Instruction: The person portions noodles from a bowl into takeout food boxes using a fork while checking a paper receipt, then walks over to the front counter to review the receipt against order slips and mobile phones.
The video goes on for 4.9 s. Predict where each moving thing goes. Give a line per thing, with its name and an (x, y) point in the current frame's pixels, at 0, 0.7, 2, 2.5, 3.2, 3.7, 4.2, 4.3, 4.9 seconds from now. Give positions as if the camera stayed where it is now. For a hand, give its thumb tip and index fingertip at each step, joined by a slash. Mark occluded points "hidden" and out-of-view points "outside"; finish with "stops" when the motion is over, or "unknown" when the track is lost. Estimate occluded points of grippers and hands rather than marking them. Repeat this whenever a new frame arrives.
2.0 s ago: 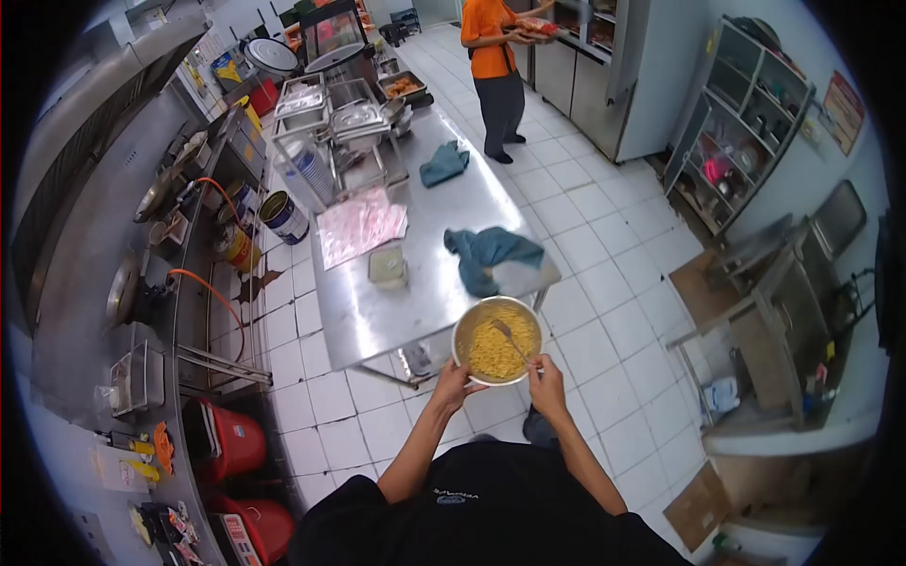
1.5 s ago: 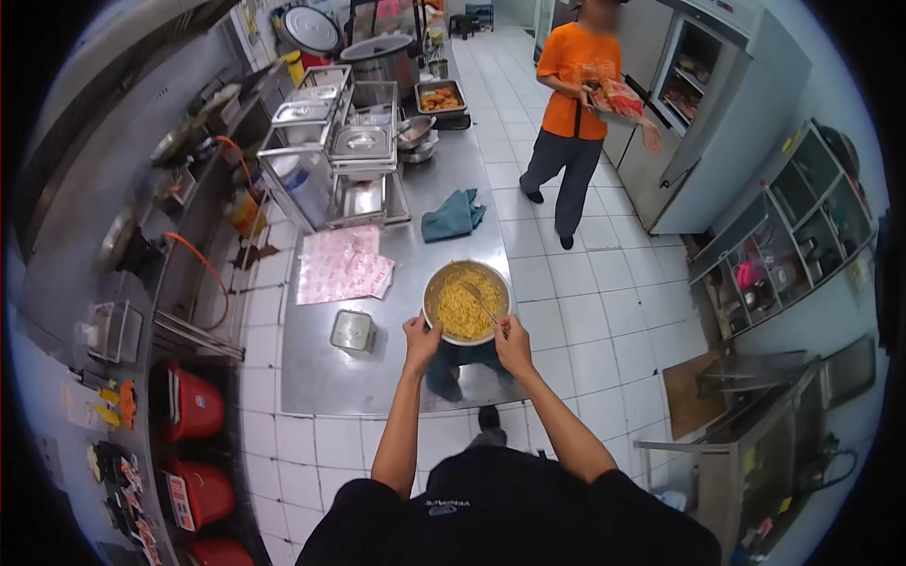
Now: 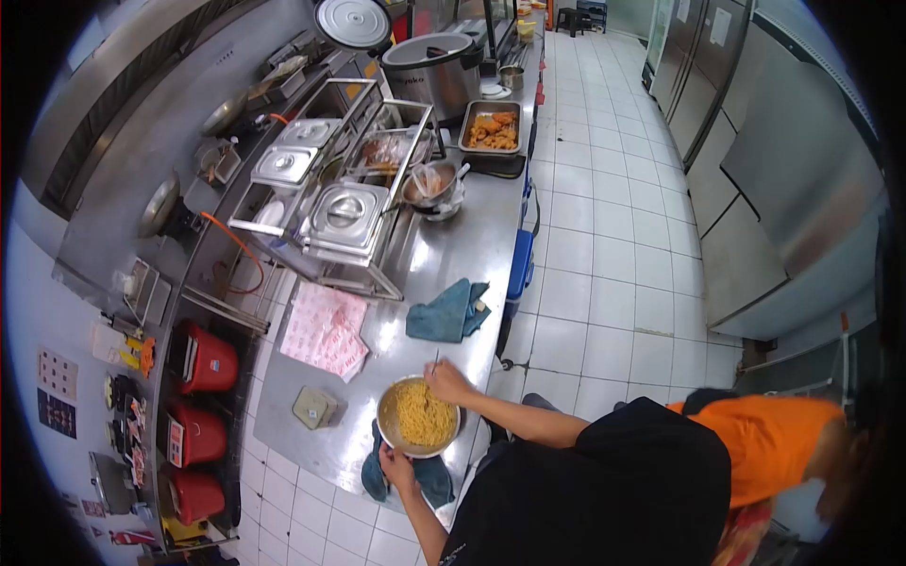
metal bowl of noodles: (419, 416) (542, 238) (602, 43) (579, 20) (530, 12) stops
metal fork: (430, 382) (565, 204) (616, 38) (590, 17) (535, 7) outside stops
left hand: (397, 446)/(388, 441) (520, 249)/(505, 248) (588, 37)/(588, 42) (565, 14)/(567, 18) (524, 13)/(521, 17) (529, 15)/(529, 18) outside stops
right hand: (426, 371)/(429, 373) (563, 191)/(562, 199) (614, 42)/(614, 46) (590, 20)/(590, 24) (535, 9)/(535, 12) (517, 7)/(517, 7) outside stops

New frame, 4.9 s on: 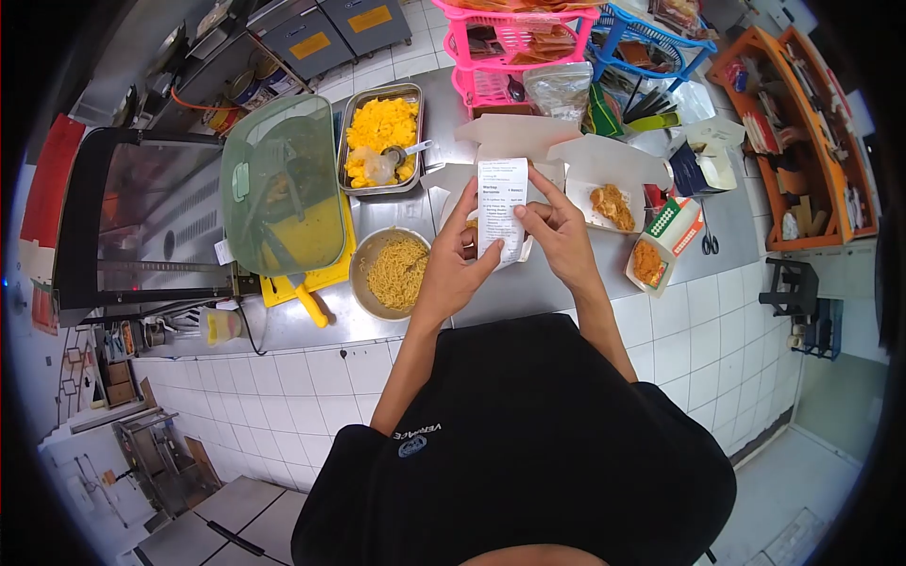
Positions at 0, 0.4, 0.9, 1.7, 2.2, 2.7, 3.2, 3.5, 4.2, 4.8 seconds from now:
long paper receipt with black header: (501, 209) (501, 206) (498, 207) (466, 235) (442, 214) (441, 239) (426, 253) (423, 259) (425, 261) (330, 289)
left hand: (501, 248)/(472, 180) (501, 246)/(472, 180) (499, 243)/(468, 179) (444, 219)/(455, 205) (439, 213)/(430, 193) (422, 213)/(440, 202) (396, 228)/(423, 212) (390, 234)/(418, 217) (396, 241)/(425, 223) (316, 270)/(329, 259)
right hand: (520, 211)/(525, 169) (518, 207)/(523, 165) (518, 208)/(522, 168) (484, 263)/(488, 248) (474, 236)/(476, 232) (461, 271)/(460, 286) (449, 292)/(456, 309) (447, 296)/(456, 312) (446, 300)/(454, 316) (430, 255)/(445, 266)

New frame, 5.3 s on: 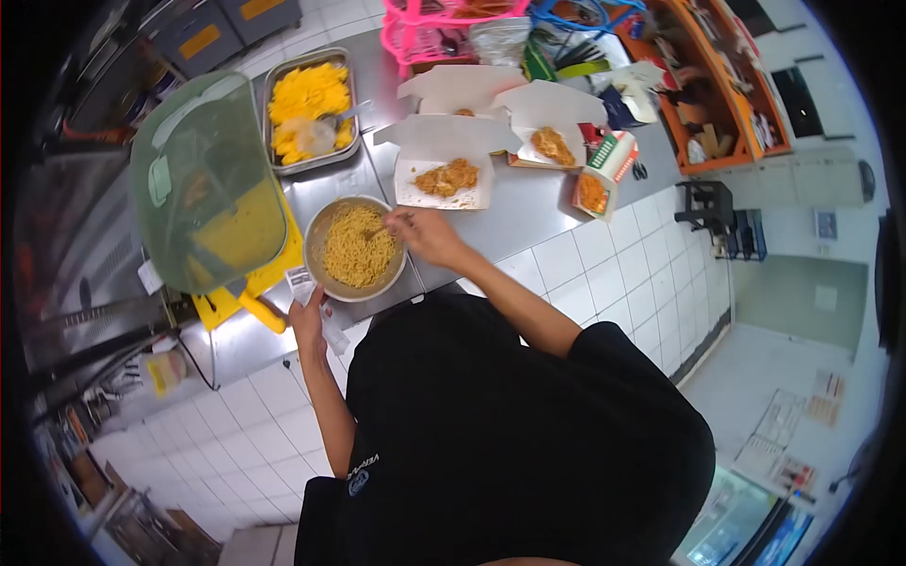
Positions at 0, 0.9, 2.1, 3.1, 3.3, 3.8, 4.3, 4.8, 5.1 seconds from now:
metal bowl of noodles: (355, 249) (351, 248) (351, 227) (348, 218) stops
metal fork: (382, 229) (399, 233) (400, 194) (405, 154) (407, 139) (399, 159) (390, 213) (393, 211) (384, 212)
long paper receipt with black header: (307, 294) (306, 285) (311, 272) (302, 269) (304, 266) (255, 290) (151, 304) (161, 299) (185, 304)
white paper order slip: (149, 277) (149, 277) (149, 277) (149, 277) (149, 277) (149, 277) (149, 275) (190, 279) (225, 308)
left hand: (321, 285)/(319, 282) (316, 277)/(309, 266) (317, 267)/(307, 257) (314, 262)/(313, 256) (316, 260)/(315, 255) (269, 282)/(269, 284) (152, 281)/(151, 286) (178, 313)/(178, 301) (196, 335)/(195, 303)
right hand: (392, 220)/(390, 224) (425, 220)/(410, 227) (437, 186)/(419, 185) (449, 144)/(426, 145) (454, 129)/(429, 130) (438, 145)/(417, 150) (398, 203)/(394, 207) (421, 200)/(421, 202) (406, 199)/(402, 200)

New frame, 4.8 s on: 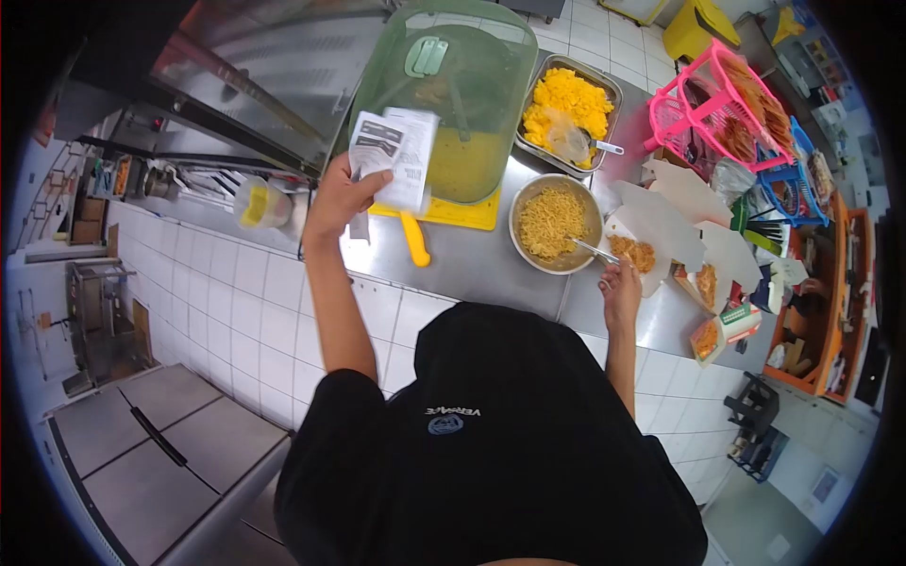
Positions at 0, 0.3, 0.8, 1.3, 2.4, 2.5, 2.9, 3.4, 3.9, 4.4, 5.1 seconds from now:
metal fork: (596, 250) (592, 247) (588, 249) (584, 245) (639, 238) (654, 240) (686, 237) (719, 245) (771, 254) (816, 277) (639, 263)
long paper receipt with black header: (374, 153) (433, 185) (442, 186) (430, 187) (446, 185) (447, 182) (450, 194) (505, 226) (512, 236) (512, 241) (511, 245)
white paper order slip: (411, 161) (457, 220) (468, 224) (461, 221) (463, 231) (465, 232) (466, 233) (501, 259) (504, 267) (504, 271) (503, 276)
left hand: (385, 179)/(387, 168) (426, 221)/(436, 191) (441, 230)/(450, 204) (426, 227)/(439, 203) (425, 227)/(455, 200) (427, 229)/(456, 199) (441, 229)/(460, 204) (501, 249)/(506, 242) (509, 256)/(509, 253) (511, 260)/(510, 257) (508, 266)/(509, 263)
right hand: (624, 260)/(620, 261) (617, 251)/(610, 249) (614, 255)/(604, 253) (609, 251)/(600, 248) (676, 255)/(663, 250) (686, 257)/(673, 250) (720, 264)/(707, 254) (751, 276)/(739, 264) (794, 290)/(786, 275) (823, 318)/(821, 303) (651, 269)/(649, 260)

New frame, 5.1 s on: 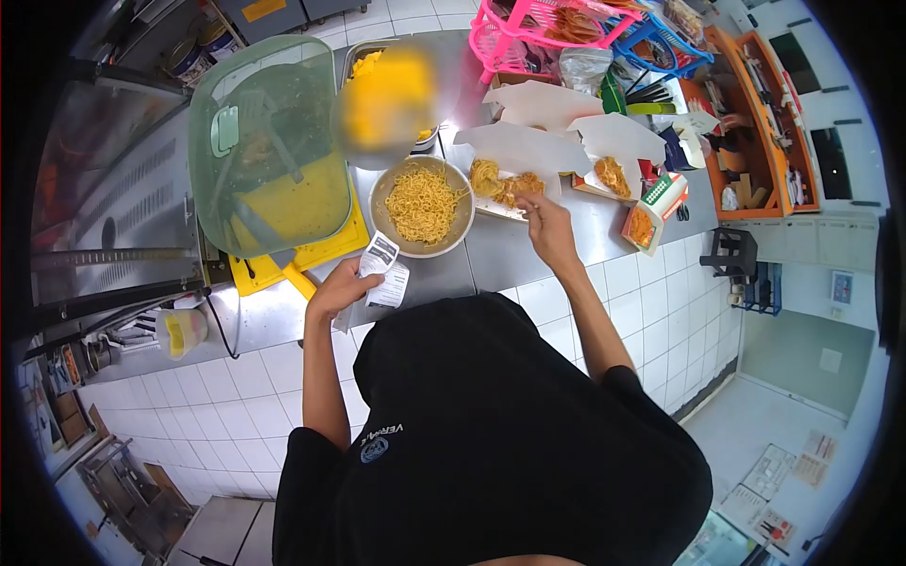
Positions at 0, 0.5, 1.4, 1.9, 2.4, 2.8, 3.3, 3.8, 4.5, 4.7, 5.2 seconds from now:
metal fork: (512, 202) (511, 215) (504, 236) (535, 221) (479, 180) (455, 188) (475, 189) (515, 164) (573, 170) (517, 197) (518, 197)
long paper receipt with black header: (378, 256) (376, 258) (388, 265) (393, 251) (381, 243) (380, 242) stops
white paper order slip: (389, 286) (391, 287) (409, 271) (416, 269) (406, 267) (404, 264) stops
left hand: (384, 278)/(386, 273) (383, 280)/(387, 271) (407, 261)/(403, 258) (410, 257)/(406, 256) (395, 250)/(391, 241) (395, 249)/(388, 240) stops
right hand: (528, 202)/(522, 194) (537, 229)/(532, 219) (521, 273)/(517, 256) (554, 257)/(552, 244) (533, 181)/(525, 178) (471, 173)/(464, 181) (509, 180)/(499, 184) (556, 164)/(545, 166) (614, 175)/(601, 173) (537, 197)/(532, 192) (537, 200)/(535, 195)

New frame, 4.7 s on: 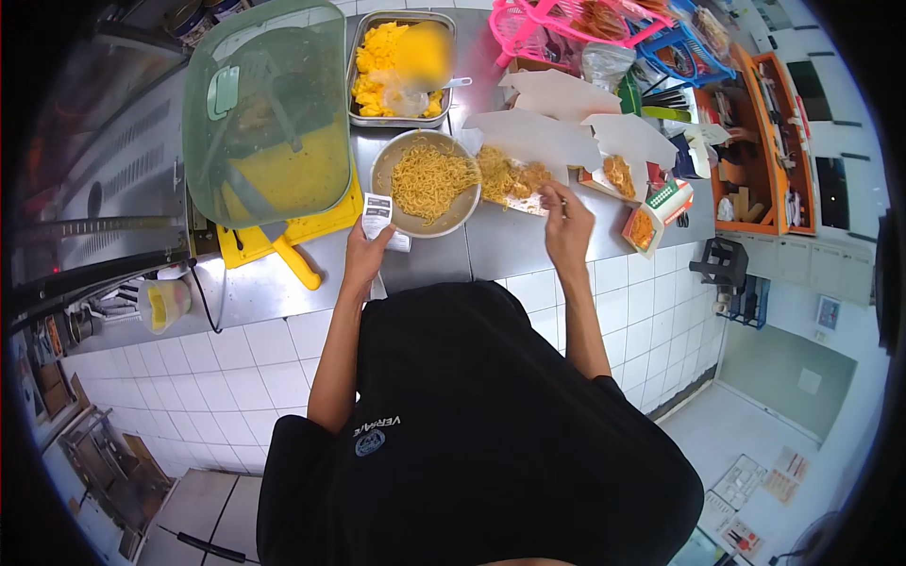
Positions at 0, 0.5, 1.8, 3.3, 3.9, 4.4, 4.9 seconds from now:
metal fork: (529, 188) (532, 188) (526, 165) (555, 164) (553, 177) (474, 159) (482, 173)
right hand: (550, 191)/(546, 185) (551, 194)/(550, 189) (565, 160)/(549, 164) (582, 167)/(575, 167) (572, 169)/(570, 170) (488, 143)/(487, 146) (512, 157)/(499, 165)

